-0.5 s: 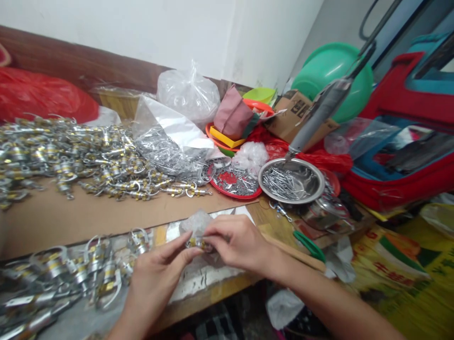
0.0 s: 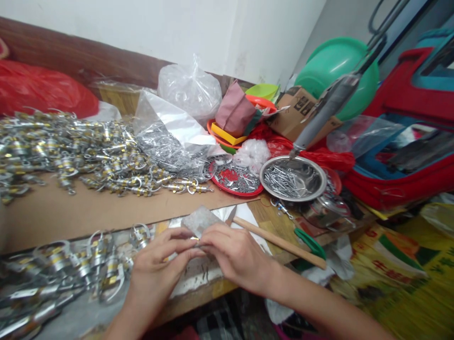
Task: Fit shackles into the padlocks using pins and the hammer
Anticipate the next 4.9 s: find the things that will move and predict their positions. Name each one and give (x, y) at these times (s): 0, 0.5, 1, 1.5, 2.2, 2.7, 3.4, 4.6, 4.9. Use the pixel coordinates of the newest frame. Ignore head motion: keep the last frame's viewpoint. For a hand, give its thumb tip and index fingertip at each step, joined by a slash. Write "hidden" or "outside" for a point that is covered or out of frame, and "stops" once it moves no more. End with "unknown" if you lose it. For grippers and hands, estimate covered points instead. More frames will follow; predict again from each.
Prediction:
wooden-handled hammer: (268, 235) (268, 235) (268, 235) (268, 235) (268, 235) (268, 235) (268, 235) (268, 235) (259, 230)
silver and brass padlock: (196, 242) (203, 245) (203, 254) stops
left hand: (197, 247)/(200, 246) (196, 242)/(198, 247) (200, 240)/(201, 244) (204, 244)/(191, 216) stops
right hand: (210, 247)/(199, 249) (218, 260)/(203, 256) (214, 259)/(203, 254) (232, 200)/(224, 198) (236, 180)/(232, 181) (217, 208)/(215, 212) (213, 238)/(207, 242) (239, 239)/(226, 229) (258, 232)/(254, 225)

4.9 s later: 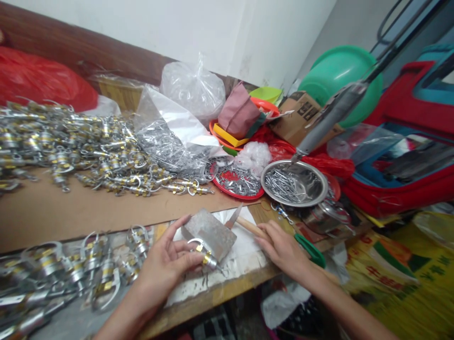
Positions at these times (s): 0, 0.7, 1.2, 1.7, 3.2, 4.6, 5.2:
wooden-handled hammer: (261, 234) (256, 248) (263, 241) stops
silver and brass padlock: (206, 256) (205, 256) (210, 250) (212, 248) (209, 248) (205, 253) (205, 255)
left hand: (207, 252)/(189, 218) (207, 252)/(191, 217) (203, 246)/(204, 247) (203, 247)/(210, 247) (205, 244)/(208, 247) (201, 245)/(184, 214) (202, 247)/(185, 214)
right hand: (259, 237)/(255, 230) (256, 252)/(242, 231) (238, 188)/(232, 183) (239, 183)/(234, 181) (225, 259)/(209, 255) (219, 227)/(217, 230) (228, 225)/(222, 219)

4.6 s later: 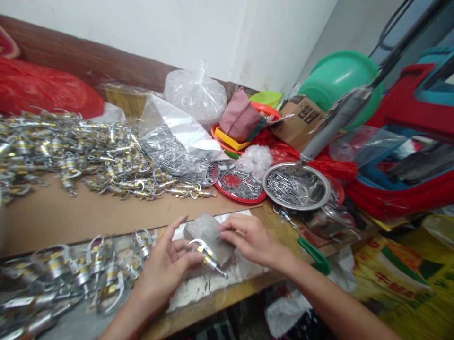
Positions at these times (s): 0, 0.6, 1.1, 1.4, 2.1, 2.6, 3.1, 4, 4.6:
wooden-handled hammer: (265, 245) (265, 245) (268, 231) (257, 247) (264, 246) stops
silver and brass padlock: (207, 257) (207, 257) (206, 257) (205, 257) (210, 249) (208, 247) (209, 248) (208, 247) (208, 253)
left hand: (204, 249)/(187, 217) (204, 250)/(188, 218) (205, 250)/(187, 218) (204, 249)/(186, 216) (206, 243)/(209, 244) (204, 246)/(206, 234) (203, 247)/(210, 237) (206, 248)/(211, 253) (212, 251)/(196, 220)
right hand: (221, 230)/(219, 233) (230, 228)/(224, 222) (264, 242)/(258, 222) (256, 258)/(229, 238) (245, 195)/(235, 194) (236, 191)/(232, 192) (213, 240)/(205, 241) (230, 255)/(210, 255) (238, 192)/(235, 190)

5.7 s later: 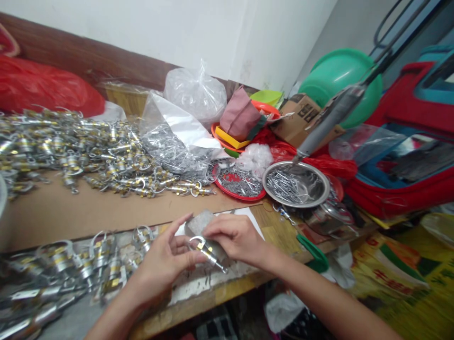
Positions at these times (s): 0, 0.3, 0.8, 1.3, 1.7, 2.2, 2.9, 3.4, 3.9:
wooden-handled hammer: (263, 242) (263, 242) (263, 242) (259, 233) (255, 247) (256, 233) stops
silver and brass padlock: (207, 252) (206, 252) (202, 249) (207, 251) (206, 253) (122, 267) hidden hidden hidden
silver and brass padlock: (179, 190) (179, 190) (179, 190) (179, 190) (179, 190) (179, 190) (182, 189) (207, 240) (202, 242)
right hand: (209, 236)/(203, 242) (214, 250)/(205, 256) (212, 270)/(200, 263) (257, 236)/(254, 229) (260, 254)/(235, 234) (254, 235)/(248, 224) (230, 188)/(227, 187) (224, 198)/(224, 197) (205, 235)/(208, 242)

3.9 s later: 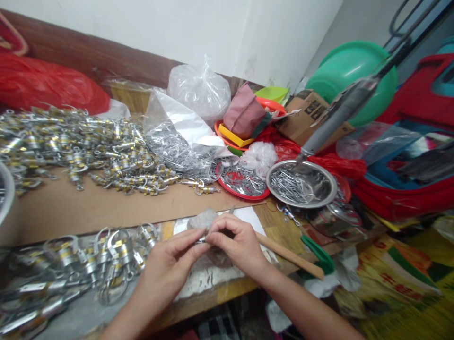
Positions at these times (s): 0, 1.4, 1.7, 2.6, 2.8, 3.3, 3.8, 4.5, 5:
wooden-handled hammer: (274, 246) (274, 246) (274, 246) hidden hidden (252, 233) (266, 228) (256, 233) (280, 249)
silver and brass padlock: (204, 241) (210, 248) (211, 252) (210, 253) (209, 253) (210, 253) (210, 255) (213, 254) (214, 249)
left hand: (206, 245)/(212, 232) (212, 247)/(198, 216) (214, 245)/(198, 215) (211, 247)/(194, 213) (211, 249)/(194, 214) (210, 249)/(194, 216) (211, 249)/(194, 215) (206, 247)/(207, 249) (208, 249)/(213, 247)
right hand: (207, 234)/(210, 241) (214, 250)/(210, 246) (243, 188)/(239, 188) (221, 240)/(218, 242) (210, 246)/(204, 246) (243, 226)/(239, 214) (268, 247)/(256, 224) (249, 222)/(243, 218) (234, 184)/(236, 180)

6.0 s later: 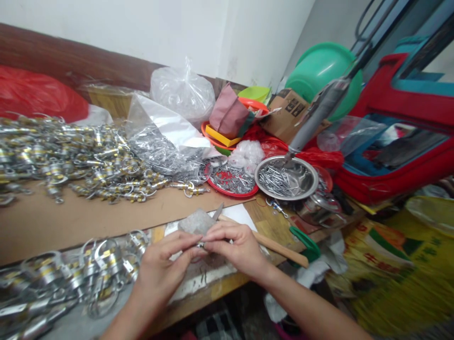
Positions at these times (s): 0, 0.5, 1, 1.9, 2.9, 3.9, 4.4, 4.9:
wooden-handled hammer: (267, 242) (267, 242) (267, 242) (267, 242) (267, 242) (246, 252) (251, 234) (251, 234)
silver and brass padlock: (201, 245) (201, 248) (198, 251) (201, 254) (200, 255) (201, 256) (206, 245) (206, 246)
left hand: (203, 248)/(209, 239) (199, 246)/(202, 253) (201, 249)/(191, 224) (200, 248)/(185, 218) (201, 249)/(186, 218) (202, 248)/(184, 216) (201, 244)/(203, 244) (199, 247)/(205, 246)
right hand: (203, 246)/(199, 246) (220, 259)/(203, 256) (211, 236)/(206, 234) (230, 184)/(231, 184) (206, 230)/(200, 230) (257, 258)/(236, 241) (234, 192)/(230, 191) (232, 182)/(231, 182)

